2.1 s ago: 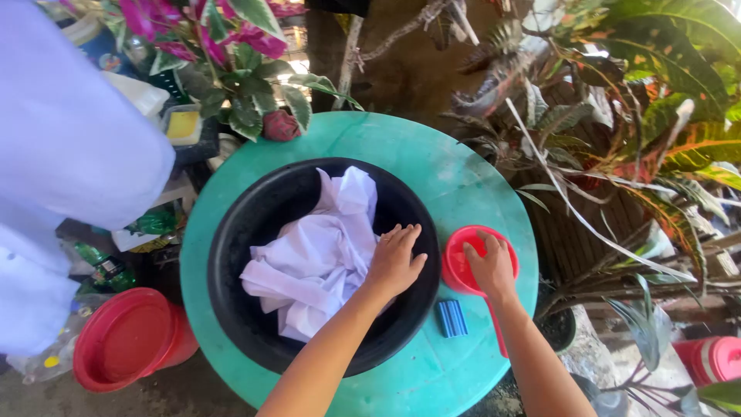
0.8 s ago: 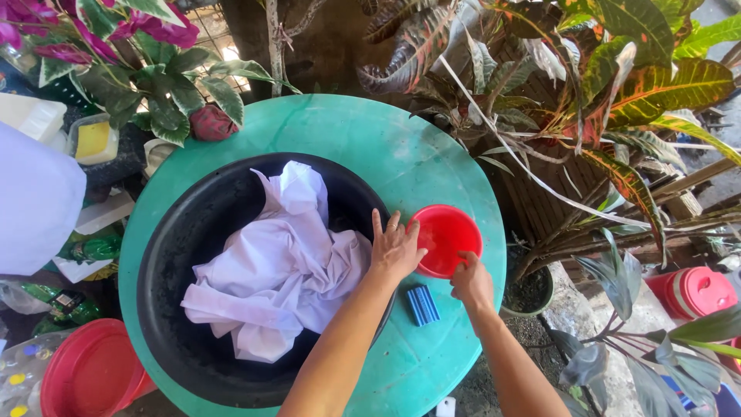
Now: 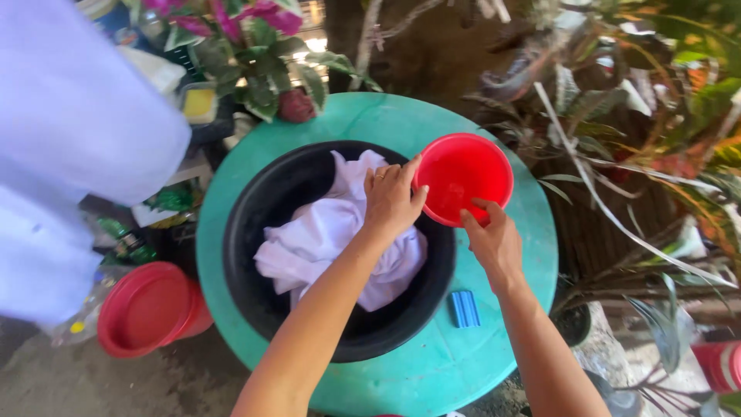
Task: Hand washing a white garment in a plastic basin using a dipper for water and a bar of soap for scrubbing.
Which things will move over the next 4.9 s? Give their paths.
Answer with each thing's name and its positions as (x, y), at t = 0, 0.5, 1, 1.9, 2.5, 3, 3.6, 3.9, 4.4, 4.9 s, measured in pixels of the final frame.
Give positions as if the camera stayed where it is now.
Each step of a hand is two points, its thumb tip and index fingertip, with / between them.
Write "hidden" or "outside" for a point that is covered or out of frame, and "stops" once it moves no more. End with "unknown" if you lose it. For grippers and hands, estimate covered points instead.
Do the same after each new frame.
red plastic dipper: (463, 180) (387, 180) (352, 185) (396, 178) (345, 212) (329, 153) (353, 140) (347, 145) (304, 163) (343, 142)
white garment: (330, 237) (330, 237) (342, 270) (345, 262) (341, 272) (348, 261) (347, 254) (347, 259) (342, 262) (349, 260)
left hand: (424, 188)/(417, 154) (349, 206)/(336, 172) (306, 207)/(307, 197) (336, 220)/(337, 205) (318, 239)/(320, 230) (307, 223)/(302, 211) (334, 241)/(338, 240) (343, 265)/(341, 244) (289, 236)/(288, 224) (306, 248)/(300, 246)
right hand: (464, 212)/(474, 202) (395, 213)/(403, 203) (368, 217)/(373, 200) (409, 212)/(413, 193) (366, 243)/(366, 220) (347, 187)/(351, 165) (368, 172)/(374, 155) (362, 178)/(366, 160) (322, 194)/(324, 175) (357, 175)/(362, 158)

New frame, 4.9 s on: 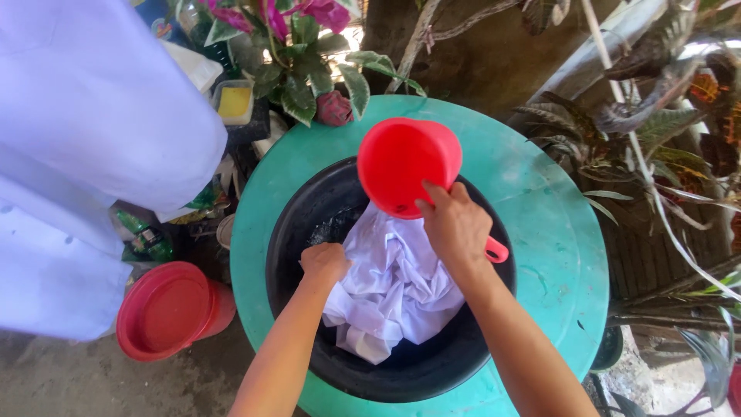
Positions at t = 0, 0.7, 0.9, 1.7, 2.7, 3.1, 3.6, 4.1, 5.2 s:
red plastic dipper: (408, 166) (479, 159) (475, 157) (444, 195) (393, 230) (506, 204) (564, 237) (558, 243) (563, 253)
white garment: (388, 278) (391, 272) (393, 265) (392, 281) (385, 290) (409, 287) (405, 272) stops
left hand: (344, 265)/(336, 261) (426, 234)/(424, 217) (423, 218)/(420, 210) (394, 223)/(390, 232) (357, 274)/(352, 272) (444, 246)/(433, 248) (482, 245)/(471, 235) (482, 244)/(472, 224) (512, 320)/(521, 291)
right hand: (420, 202)/(427, 183) (484, 202)/(492, 178) (481, 201)/(486, 178) (462, 238)/(459, 215) (433, 288)/(419, 275) (520, 249)/(521, 226) (567, 268)/(578, 251) (562, 271)/(571, 256) (512, 305)/(535, 281)

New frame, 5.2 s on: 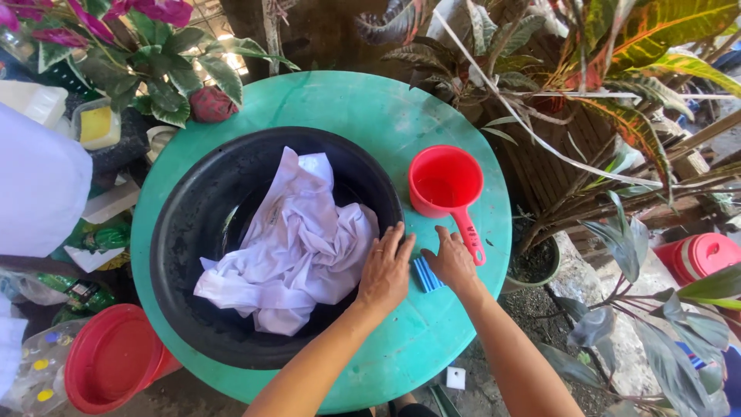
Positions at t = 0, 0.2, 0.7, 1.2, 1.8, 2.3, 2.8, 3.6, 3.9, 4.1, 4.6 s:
white garment: (292, 246) (292, 246) (292, 246) (292, 246) (292, 246) (294, 271) (308, 266) (309, 264) (315, 271) (314, 270) (309, 257)
blue soap bar: (426, 273) (426, 273) (422, 269) (433, 250) (341, 213) (276, 212) (285, 219) (312, 197) (319, 202) (321, 202) (223, 215)
left hand: (412, 265)/(412, 235) (402, 261)/(408, 231) (398, 259)/(392, 235) (399, 257)/(393, 234) (305, 243)/(293, 222) (255, 248)/(250, 234) (278, 255)/(251, 249) (264, 230)/(262, 230) (269, 239)/(266, 233) (259, 240)/(265, 233) (240, 225)/(261, 228)
right hand: (423, 253)/(440, 225) (424, 257)/(440, 228) (413, 286)/(431, 249) (421, 262)/(447, 228) (346, 213)/(357, 185) (294, 228)/(296, 199) (308, 238)/(308, 210) (336, 204)/(340, 191) (330, 220)/(351, 199) (330, 219)/(353, 198) (244, 234)/(264, 211)

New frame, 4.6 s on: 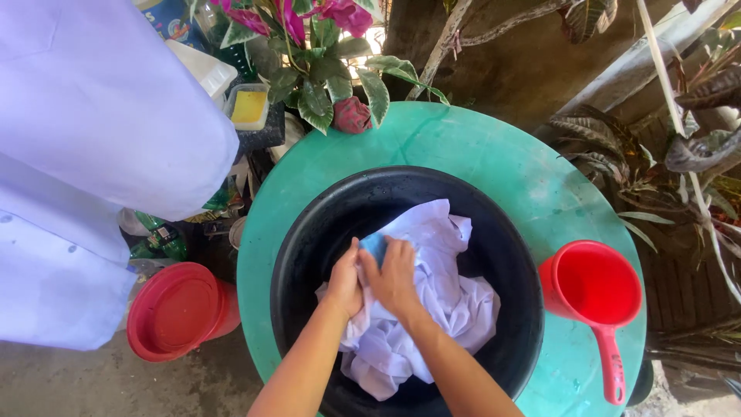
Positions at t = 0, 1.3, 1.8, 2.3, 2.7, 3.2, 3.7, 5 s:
white garment: (419, 299) (416, 297) (421, 293) (416, 289) (410, 303) (406, 301) (406, 304) (401, 306)
blue soap bar: (373, 247) hidden (382, 280) (364, 313) (397, 250) (433, 255) (461, 259) (440, 237)
left hand: (355, 241)/(374, 250) (362, 261)/(389, 261) (334, 248)/(387, 252) (374, 262)/(391, 242) (382, 264)/(400, 261) (382, 264)/(393, 253) (397, 255)/(394, 257) (393, 246)/(405, 238)
right hand: (362, 255)/(386, 235) (381, 255)/(388, 251) (371, 290)/(377, 268) (357, 327)/(357, 298) (387, 251)/(398, 240) (412, 247)/(415, 240) (459, 251)/(464, 243) (444, 212)/(435, 208)

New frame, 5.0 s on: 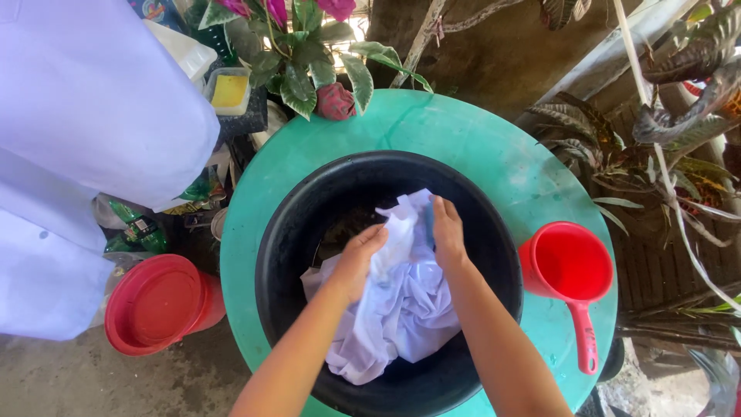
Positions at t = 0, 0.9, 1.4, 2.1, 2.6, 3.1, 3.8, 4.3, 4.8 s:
white garment: (391, 292) (393, 299) (393, 302) (389, 301) (400, 289) (396, 285) (390, 295) (393, 297) (409, 283)
blue soap bar: (430, 225) (395, 251) (404, 254) (418, 259) (481, 240) (440, 233) (399, 227) (399, 226) (361, 257)
left hand: (383, 232)/(395, 225) (369, 233)/(388, 234) (375, 218)/(408, 229) (396, 230)/(406, 238) (380, 276)/(378, 262) (365, 234)/(376, 226) (367, 228)/(395, 231) (374, 231)/(397, 229) (354, 228)/(378, 228)
right hand: (434, 200)/(425, 196) (390, 238)/(398, 220) (399, 225)/(394, 208) (409, 209)/(396, 219) (439, 212)/(444, 221) (438, 207)/(447, 196) (391, 233)/(402, 214) (393, 231)/(408, 205) (358, 267)/(360, 227)

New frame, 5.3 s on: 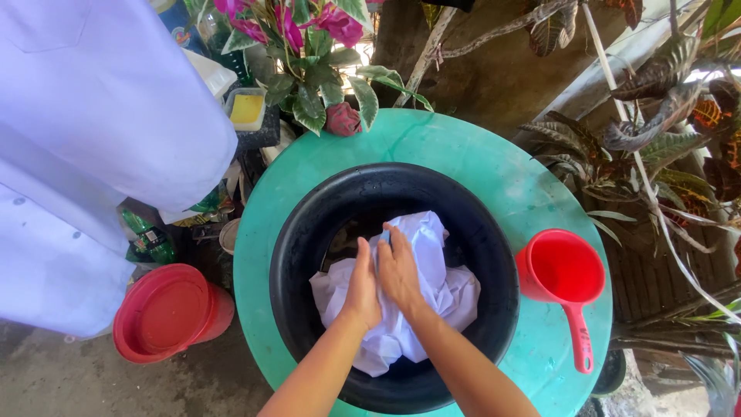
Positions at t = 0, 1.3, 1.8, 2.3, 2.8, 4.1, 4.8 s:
blue soap bar: (386, 239) (366, 266) (382, 235) (375, 298) (406, 250) (446, 259) (384, 234)
left hand: (361, 241)/(389, 239) (360, 241)/(380, 243) (370, 241)/(389, 240) (375, 252)/(380, 258) (389, 238)/(412, 245) (358, 230)/(363, 230) (364, 224)/(379, 226)
right hand: (384, 242)/(386, 224) (360, 271)/(365, 239) (379, 235)/(381, 215) (376, 280)/(378, 261) (398, 249)/(404, 237) (456, 251)/(453, 246) (365, 241)/(380, 209)

